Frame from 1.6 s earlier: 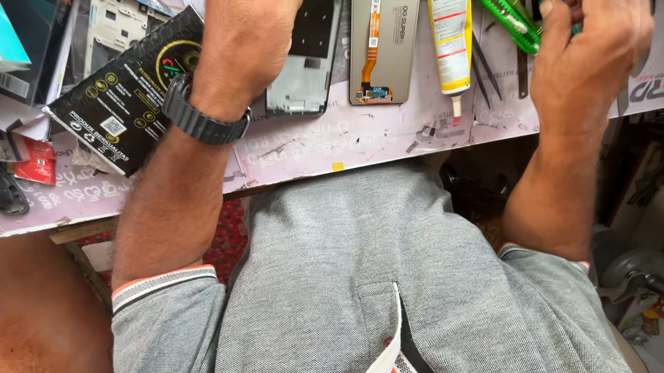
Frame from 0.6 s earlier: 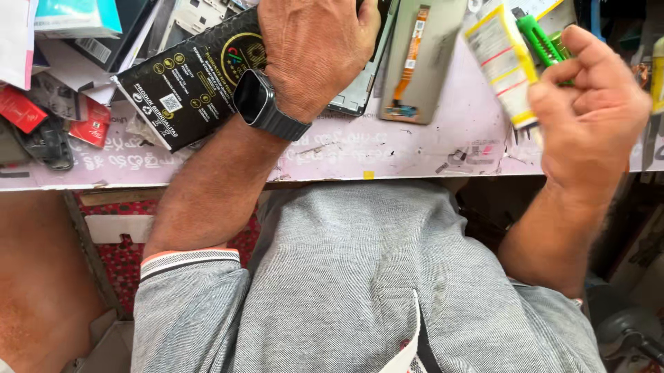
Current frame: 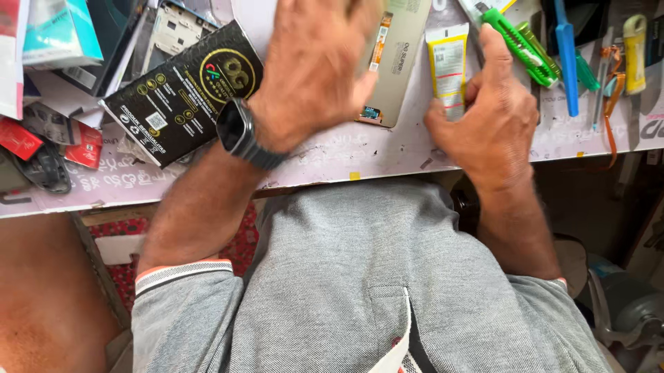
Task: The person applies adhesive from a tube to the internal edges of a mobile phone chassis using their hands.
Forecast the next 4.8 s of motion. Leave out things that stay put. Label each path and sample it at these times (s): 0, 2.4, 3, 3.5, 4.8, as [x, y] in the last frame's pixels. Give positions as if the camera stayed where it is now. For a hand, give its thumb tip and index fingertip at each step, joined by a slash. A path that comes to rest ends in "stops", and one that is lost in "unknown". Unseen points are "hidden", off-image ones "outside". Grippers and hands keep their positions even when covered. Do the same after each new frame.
grey display panel with orange flex cable: [392, 57] [388, 116] [300, 120] [207, 62] [194, 56]
yellow T7000 adhesive tube: [449, 67] hidden [408, 25] [293, 11] [496, 18]
left hand: [368, 72]/[368, 12] [353, 178]/[363, 169] [287, 186]/[273, 175] [229, 120]/[189, 69] [397, 61]/[390, 30]

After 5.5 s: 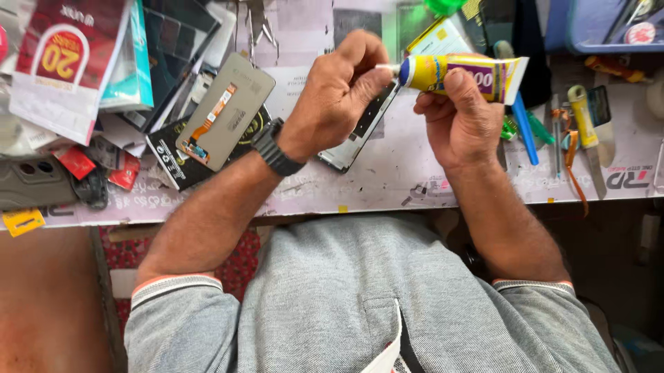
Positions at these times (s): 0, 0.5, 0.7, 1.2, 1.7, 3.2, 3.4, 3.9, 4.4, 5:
yellow T7000 adhesive tube: [464, 77] [461, 78] [462, 78] [463, 77] [462, 76] [532, 80] [530, 84] [501, 79] [463, 81] [437, 153]
small white nozzle cap: [386, 68] [395, 70] [387, 69] [393, 70] [389, 68] [433, 121] [445, 140] [451, 112] stops
left hand: [387, 73]/[375, 75] [393, 73]/[371, 64] [397, 89]/[391, 45] [396, 73]/[390, 65] [396, 77]/[388, 59] [427, 123]/[425, 117] [441, 137]/[438, 136] [366, 122]/[337, 76] [383, 104]/[382, 98] [358, 118]/[350, 115]
right hand: [456, 67]/[452, 52] [457, 62]/[446, 51] [458, 60]/[448, 48] [458, 58]/[451, 43] [458, 57]/[448, 45] [549, 68]/[532, 67] [549, 72]/[529, 78] [521, 71]/[506, 76] [476, 64]/[458, 63] [516, 164]/[426, 129]

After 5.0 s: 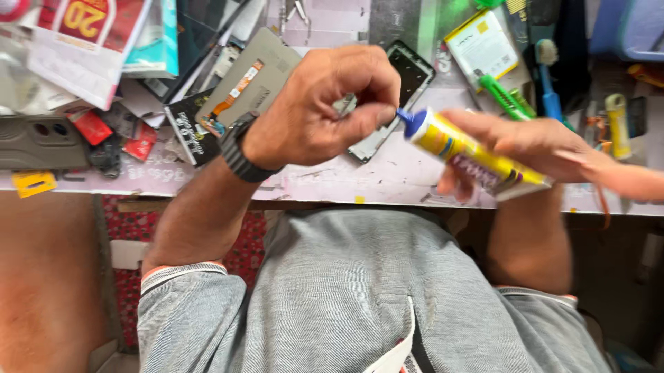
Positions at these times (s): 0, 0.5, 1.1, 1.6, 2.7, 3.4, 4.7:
yellow T7000 adhesive tube: [472, 155] [416, 108] [409, 83] [418, 85] [418, 124] [415, 104] [423, 116]
left hand: [389, 108]/[381, 104] [380, 81]/[381, 77] [368, 69]/[369, 54] [382, 63]/[382, 45] [376, 55]/[373, 57] [389, 45]/[384, 42] [374, 65]/[373, 61]
right hand: [563, 178]/[462, 127] [412, 151]/[393, 112] [393, 112]/[395, 44] [397, 117]/[402, 43] [429, 93]/[375, 103] [411, 97]/[381, 82] [421, 110]/[386, 82]

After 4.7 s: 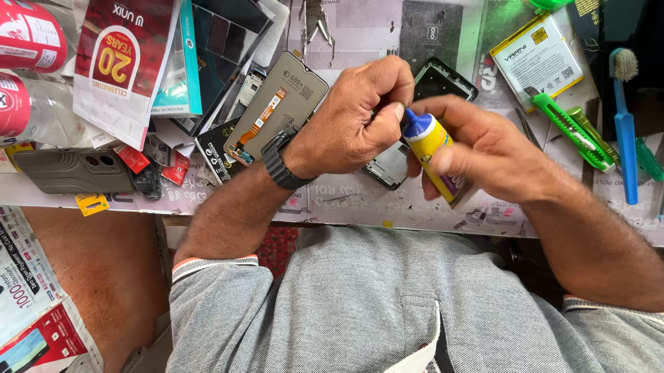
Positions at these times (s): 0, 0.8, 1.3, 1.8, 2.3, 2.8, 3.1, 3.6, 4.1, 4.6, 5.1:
phone chassis with black and silver interior: [420, 109] [420, 109] [420, 109] [420, 109] [420, 109] [420, 109] [420, 109] [420, 109] [411, 129] [372, 142] [345, 128]
yellow T7000 adhesive tube: [440, 157] [468, 167] [448, 168] [434, 136] [434, 140] [434, 153] [485, 128] [565, 112] [576, 98] [639, 126] [590, 105]
left hand: [391, 110]/[388, 107] [389, 88]/[379, 70] [410, 113]/[398, 112] [387, 51]/[356, 78] [417, 112]/[393, 108] [435, 155]/[409, 138] [433, 143]/[410, 139] [432, 131]/[402, 67] [434, 135]/[404, 96] [415, 128]/[443, 99] [404, 84]/[442, 85]
right hand: [436, 155]/[406, 121] [462, 162]/[400, 146] [435, 167]/[401, 154] [418, 159]/[417, 108] [417, 164]/[418, 110] [414, 169]/[430, 130] [445, 148]/[492, 121] [590, 83]/[570, 68] [590, 106]/[592, 85] [620, 126]/[623, 96] [559, 139]/[576, 116]

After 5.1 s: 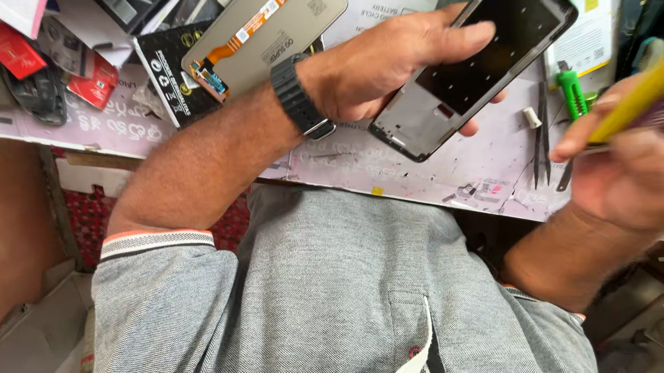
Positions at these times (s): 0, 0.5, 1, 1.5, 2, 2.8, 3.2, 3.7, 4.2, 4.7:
phone chassis with black and silver interior: [472, 64] [434, 70] [445, 70] [438, 61] [447, 60] [463, 50] [498, 24] [489, 44] [470, 48] [467, 44]
yellow T7000 adhesive tube: [633, 106] [588, 122] [557, 90] [538, 95] [583, 138] [592, 69] [579, 74] [573, 74] [540, 91] [535, 97]
left hand: [479, 28]/[508, 44] [464, 11]/[495, 58] [460, 20]/[484, 56] [453, 12]/[482, 48] [469, 17]/[502, 52] outside/[482, 40] outside/[511, 23] outside/[503, 27] outside/[489, 24] outside/[489, 20]
right hand: [590, 136]/[610, 114] [636, 114]/[618, 124] [604, 86]/[591, 109] [576, 88]/[563, 88] [595, 125]/[609, 66] [613, 83]/[617, 39] [622, 70]/[595, 71] [617, 56]/[584, 51] [554, 88]/[543, 77] [560, 90]/[543, 79]

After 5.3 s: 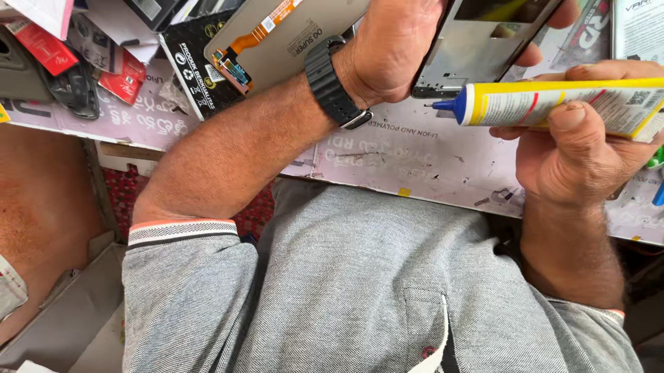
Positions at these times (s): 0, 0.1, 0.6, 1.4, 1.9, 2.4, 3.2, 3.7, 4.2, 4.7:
phone chassis with black and silver interior: [488, 21] [490, 19] [499, 17] [495, 11] [493, 8] outside [501, 2] outside stops
yellow T7000 adhesive tube: [565, 104] [564, 103] [563, 101] [568, 91] [567, 108] [570, 120] [568, 115] [576, 114] [572, 115] [571, 111]
left hand: outside/[533, 1] outside outside outside outside outside outside outside outside outside
right hand: [569, 109]/[579, 89] [566, 107]/[576, 90] [564, 102]/[576, 94] [586, 93]/[575, 83] [571, 114]/[596, 86] [572, 131]/[597, 102] [562, 121]/[583, 96] [569, 119]/[593, 88] [565, 118]/[586, 91] [563, 115]/[584, 93]

